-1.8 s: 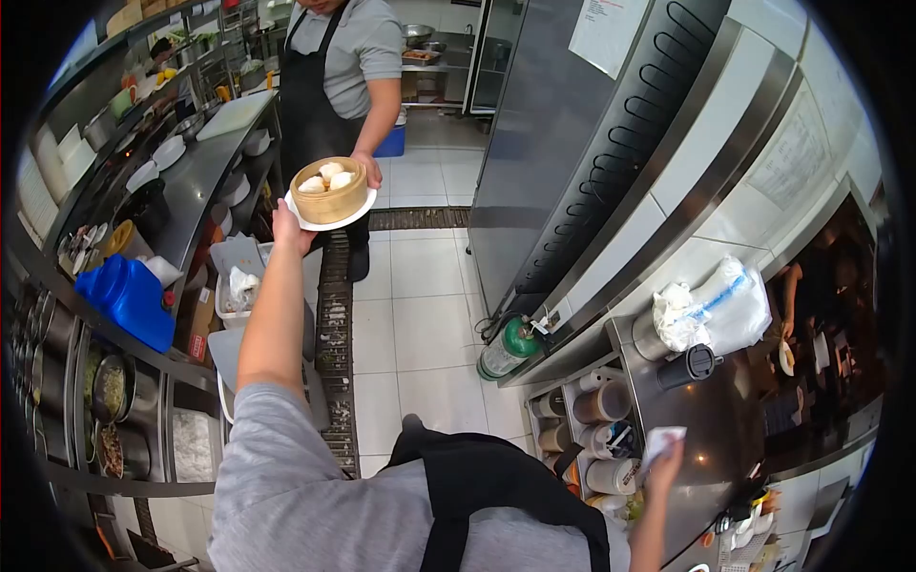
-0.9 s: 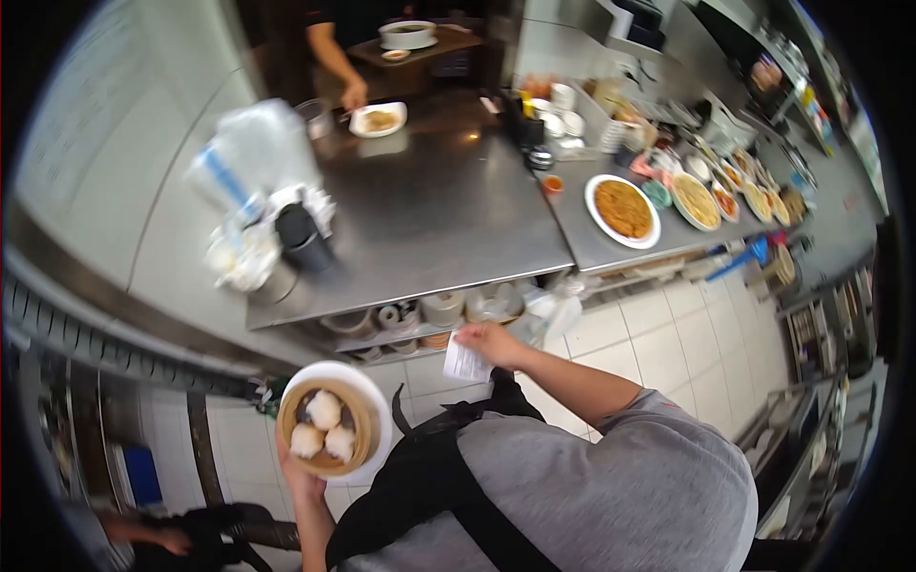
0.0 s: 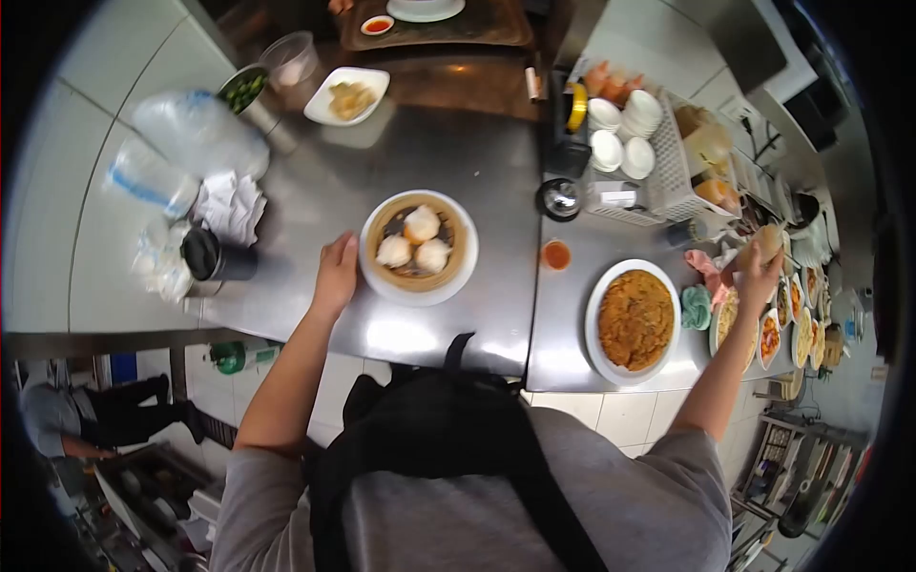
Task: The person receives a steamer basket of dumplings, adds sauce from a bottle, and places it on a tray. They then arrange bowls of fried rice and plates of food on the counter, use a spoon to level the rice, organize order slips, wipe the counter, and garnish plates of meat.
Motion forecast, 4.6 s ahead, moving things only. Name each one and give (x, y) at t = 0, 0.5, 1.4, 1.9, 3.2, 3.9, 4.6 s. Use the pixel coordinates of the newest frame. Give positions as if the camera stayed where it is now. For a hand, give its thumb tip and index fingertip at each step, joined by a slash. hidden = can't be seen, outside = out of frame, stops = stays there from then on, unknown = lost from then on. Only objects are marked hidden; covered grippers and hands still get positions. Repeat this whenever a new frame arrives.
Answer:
bamboo steamer of dumplings: (415, 243) (421, 241) (394, 177) (418, 248) (496, 84) (479, 70) (479, 70)
small round white plate: (419, 253) (419, 253) (419, 253) (419, 253) (492, 104) (477, 83) (477, 83)
white paper order slip: (652, 292) (573, 257) (543, 358) hidden (716, 339) (573, 198) (160, 212)
squeeze bottle of brown sauce: (754, 253) (456, 263) (527, 312) (731, 250) (726, 237) stops
left hand: (350, 241)/(348, 235) (369, 209)/(375, 202) (351, 158)/(352, 150) (391, 225)/(379, 226) (469, 72)/(452, 91) (514, 125)/(492, 94) (165, 216)/(168, 202)
right hand: (758, 243)/(769, 235) (471, 288)/(480, 253) (532, 313)/(551, 280) (740, 243)/(757, 246) (756, 301)/(763, 293) (606, 159)/(606, 154) (446, 298)/(447, 290)

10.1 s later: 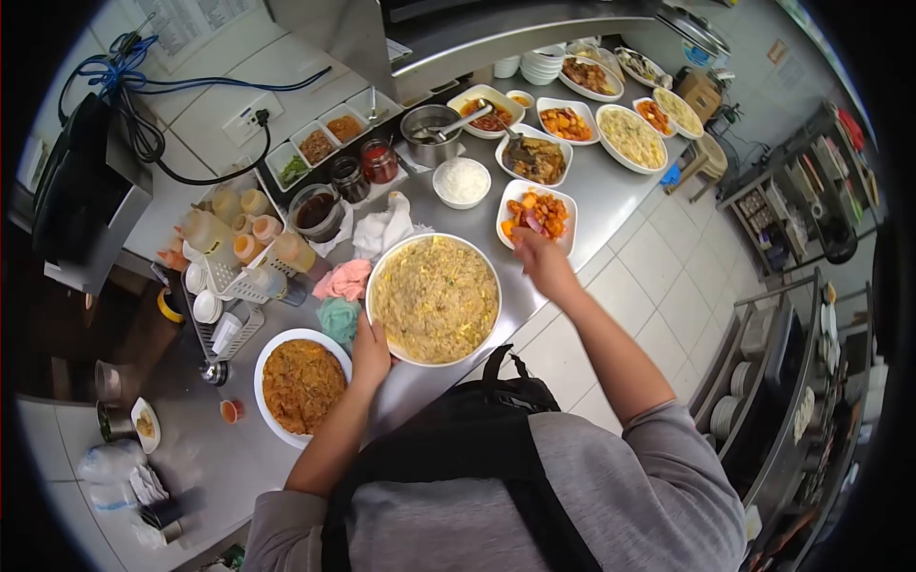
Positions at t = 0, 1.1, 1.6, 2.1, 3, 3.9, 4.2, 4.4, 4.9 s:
white rice paddle: hidden (449, 172) (410, 274) (451, 283) (490, 277) (665, 118) (646, 112) (653, 128) (643, 119)
left hand: (378, 322)/(376, 313) (373, 331)/(365, 317) (367, 307)/(366, 289) (369, 328)/(359, 315) (369, 326)/(364, 317) (615, 173)/(612, 172) (614, 144)/(609, 153) (618, 155)/(613, 163) (621, 160)/(618, 170)
right hand: (518, 243)/(515, 235) (500, 184)/(480, 167) (474, 259)/(439, 258) (505, 298)/(483, 281) (518, 316)/(513, 286) (678, 142)/(675, 130) (667, 124)/(655, 114) (673, 155)/(666, 141) (672, 143)/(659, 125)

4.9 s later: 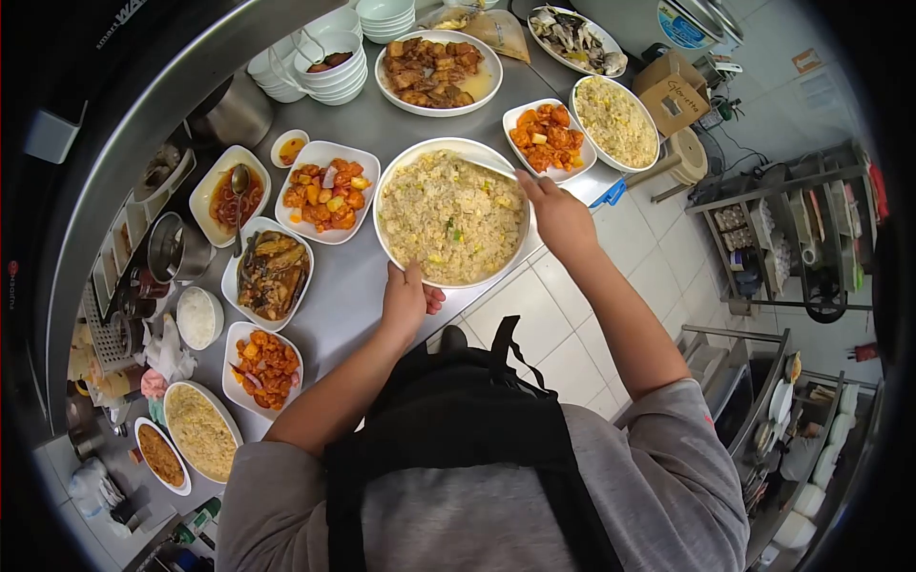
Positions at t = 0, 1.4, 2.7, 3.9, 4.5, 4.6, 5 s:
large white bowl of fried rice: (451, 213) (421, 210) stops
large white bowl of fried rice: (615, 123) (618, 123) (610, 124) (612, 108) (686, 44) (704, 41) (754, 63)
white rice paddle: (490, 164) (632, 81) (656, 110) (731, 104) hidden hidden hidden
left hand: (414, 259)/(420, 264) (599, 145)/(586, 151) (591, 131)/(577, 140) (583, 124)/(568, 116) (695, 74)/(664, 68) (716, 72)/(686, 66) (773, 112)/(747, 108)
right hand: (544, 215)/(527, 176) (653, 92)/(646, 89) (666, 141)/(660, 125) (726, 122)/(732, 118) unknown

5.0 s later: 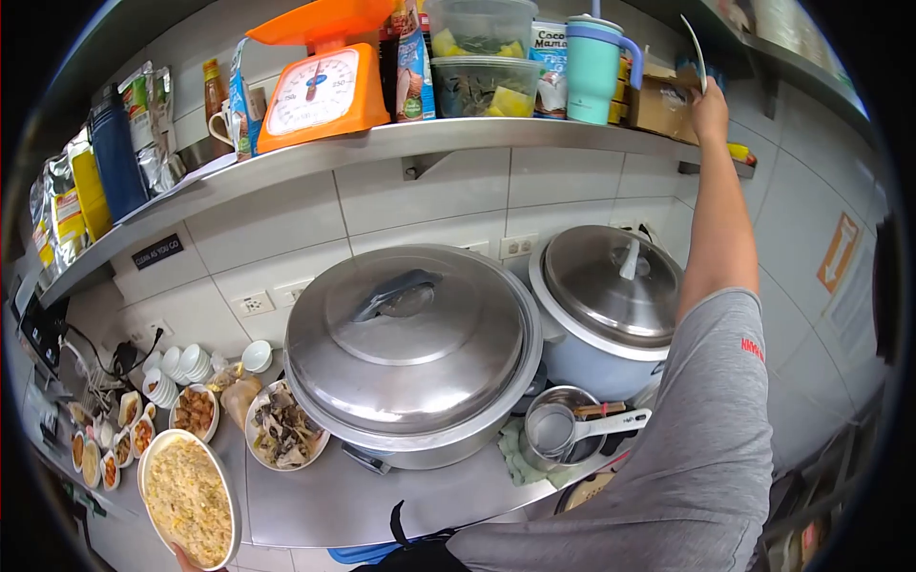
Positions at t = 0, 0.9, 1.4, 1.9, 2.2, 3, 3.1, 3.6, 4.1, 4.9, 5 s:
large white bowl of fried rice: (188, 499) (197, 558) (194, 568) (199, 570) outside outside outside hidden hidden (118, 529) (116, 527)
white rice paddle: (697, 54) (700, 96) (672, 86) (706, 82) (688, 102) (724, 189) (619, 341) outside hidden (144, 519) (143, 514)
small brown cardboard box: (667, 106) (677, 99) (685, 101) (666, 93) (652, 93) (658, 108) (658, 108) hidden hidden hidden hidden
left hand: (172, 543)/(180, 530) outside outside outside outside outside unknown
right hand: (698, 87)/(701, 81) (692, 130)/(695, 125) (694, 123)/(696, 106) (692, 113)/(698, 110) (669, 123)/(685, 125) (713, 232)/(671, 205) (617, 395)/(569, 374) outside unknown

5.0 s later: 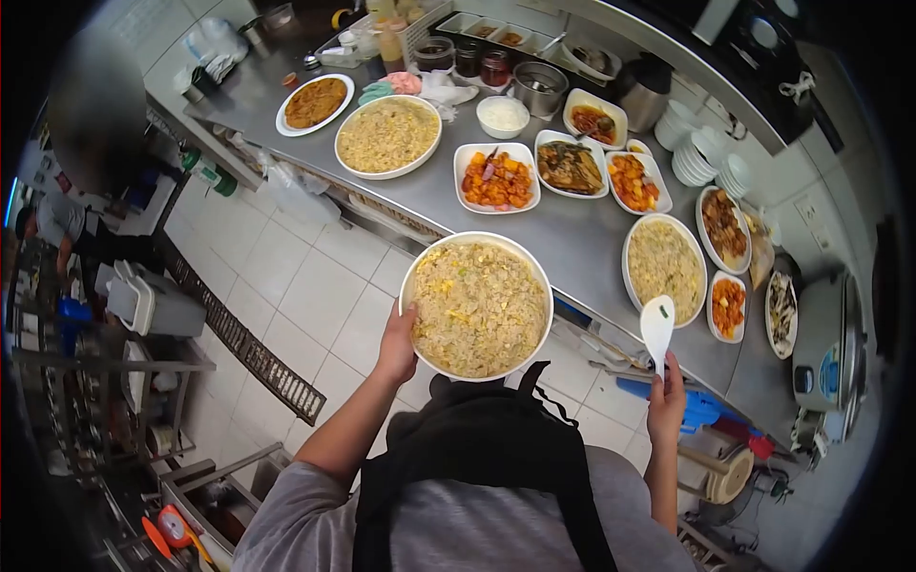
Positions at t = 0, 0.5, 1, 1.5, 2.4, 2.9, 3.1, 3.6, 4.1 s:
large white bowl of fried rice: (477, 306) (347, 269) (304, 224) (306, 200) (324, 178) (320, 179) (317, 183) (303, 203) (285, 213)
white rice paddle: (657, 330) (443, 117) (411, 117) (413, 119) (326, 143) (302, 159) (321, 130) (360, 110) (391, 102)
left hand: (411, 305)/(419, 294) (289, 289)/(297, 278) (255, 230)/(266, 226) (255, 202)/(268, 203) (276, 178)/(289, 177) (271, 181)/(285, 178) (267, 186)/(282, 183) (254, 208)/(267, 205) (238, 222)/(250, 219)
right hand: (656, 377)/(667, 351) (475, 133)/(472, 115) (426, 135)/(429, 119) (427, 134)/(428, 122) (367, 162)/(344, 139) (349, 164)/(322, 148) (352, 153)/(328, 131) (401, 110)/(381, 102) (423, 111)/(410, 102)

